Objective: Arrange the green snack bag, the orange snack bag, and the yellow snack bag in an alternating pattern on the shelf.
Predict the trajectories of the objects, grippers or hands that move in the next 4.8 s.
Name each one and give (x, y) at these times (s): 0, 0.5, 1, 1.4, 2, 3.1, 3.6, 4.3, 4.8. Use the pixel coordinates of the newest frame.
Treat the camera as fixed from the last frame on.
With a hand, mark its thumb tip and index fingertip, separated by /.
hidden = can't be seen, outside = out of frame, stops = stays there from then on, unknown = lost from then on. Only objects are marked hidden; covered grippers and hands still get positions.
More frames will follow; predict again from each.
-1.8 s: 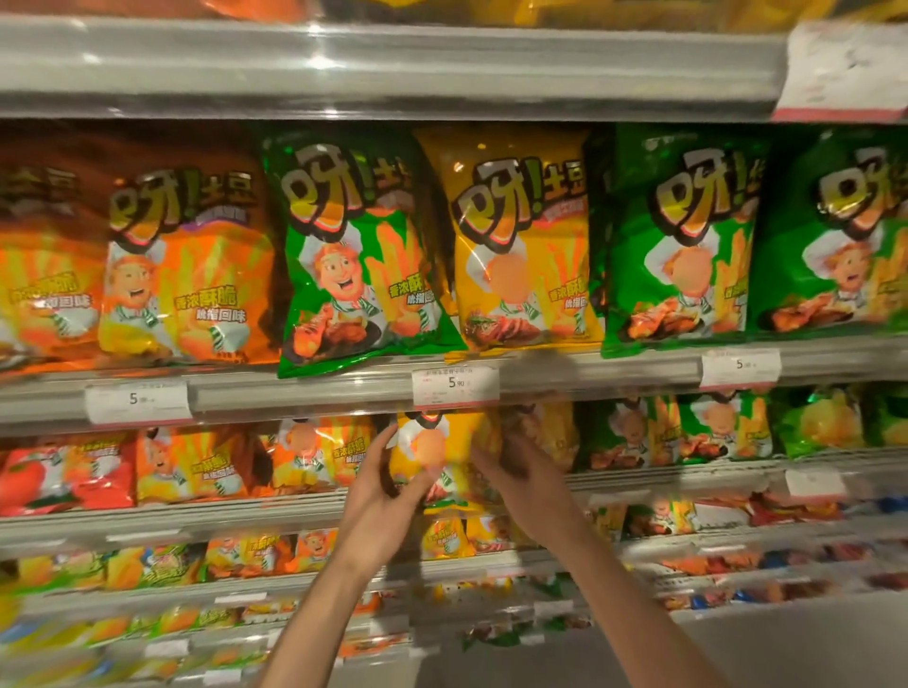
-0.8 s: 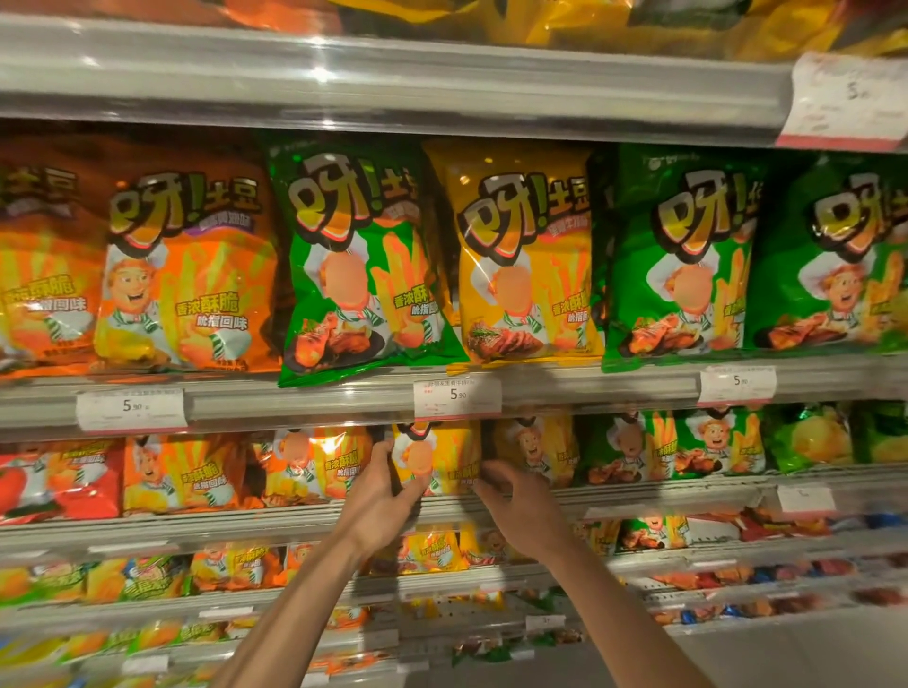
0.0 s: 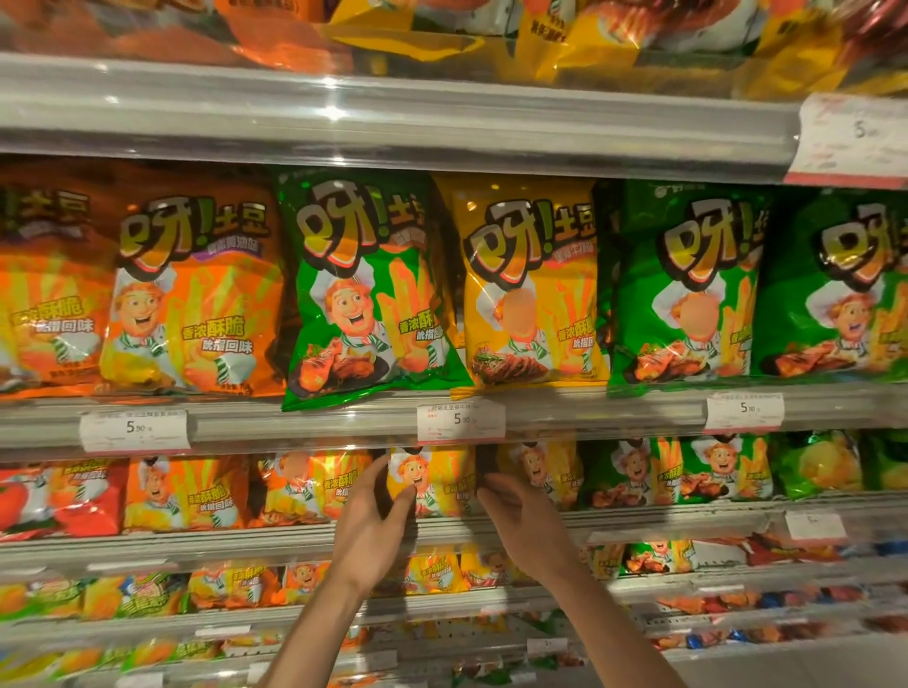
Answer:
yellow snack bag: (431, 477) (446, 488) (446, 488) (446, 488) (446, 488) (446, 488) (446, 488) hidden hidden
green snack bag: (363, 288) (363, 288) (363, 288) (363, 288) (363, 288) (381, 350) (367, 399) (701, 148) outside
left hand: (411, 483)/(386, 453) (454, 493)/(460, 473) (560, 348)/(535, 305) (540, 359)/(526, 294) (356, 303)/(285, 259) (333, 349)/(287, 301) (323, 380)/(227, 315) (712, 157)/(615, 61) outside
right hand: (480, 494)/(481, 483) (602, 479)/(588, 475) (703, 347)/(681, 326) (667, 348)/(650, 317) (501, 326)/(497, 324) (398, 303)/(422, 273) (414, 429)/(437, 305) (793, 146)/(751, 55) outside

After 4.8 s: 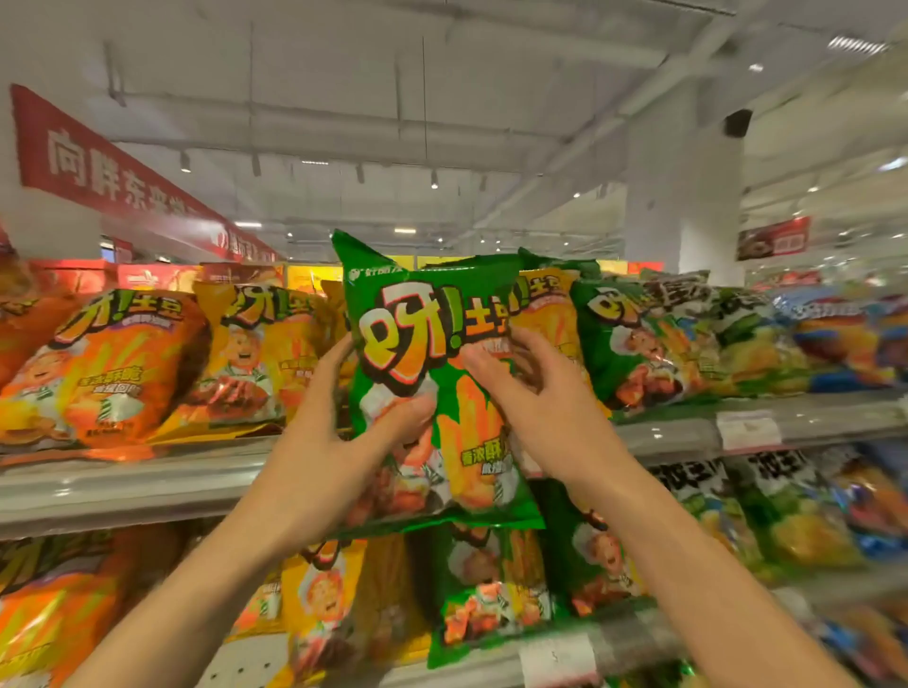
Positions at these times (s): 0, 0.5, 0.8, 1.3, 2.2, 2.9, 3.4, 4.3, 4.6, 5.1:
green snack bag: (433, 386) (425, 381) (425, 379) (488, 336) (522, 337) (515, 344) (491, 347) stops
yellow snack bag: (549, 329) (524, 342) (519, 326) (617, 295) (619, 320) (613, 326) (587, 372) (401, 546) (248, 613) (178, 682)
left hand: (429, 401)/(368, 321) (421, 373)/(360, 314) (422, 371)/(363, 314) (500, 320)/(466, 296) (551, 322)/(494, 275) (539, 341)/(496, 292) (615, 392)/(585, 362) (234, 664)/(238, 571) outside/(34, 642) outside
right hand: (463, 351)/(473, 332) (535, 338)/(565, 355) (538, 322)/(568, 311) (712, 281)/(709, 283) (728, 308)/(721, 308) (727, 315)/(717, 311) (713, 387)/(692, 365) (341, 643)/(377, 567) outside/(192, 617) outside/(138, 659)

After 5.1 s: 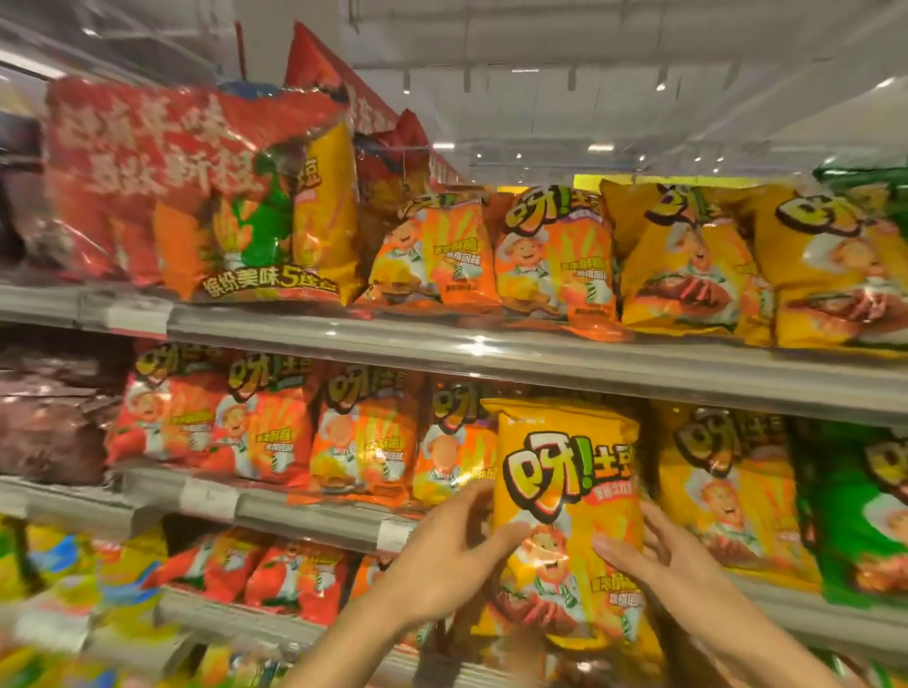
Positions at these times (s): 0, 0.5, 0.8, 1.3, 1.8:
yellow snack bag: (565, 525) (592, 466) stops
left hand: (528, 520)/(518, 482) (503, 489)/(490, 435) (503, 492)/(488, 435) (504, 496)/(489, 437) (539, 512)/(532, 477)
right hand: (589, 551)/(594, 501) (618, 444)/(634, 439) (622, 446)/(645, 438) (614, 457)/(646, 439) (602, 487)/(636, 437)

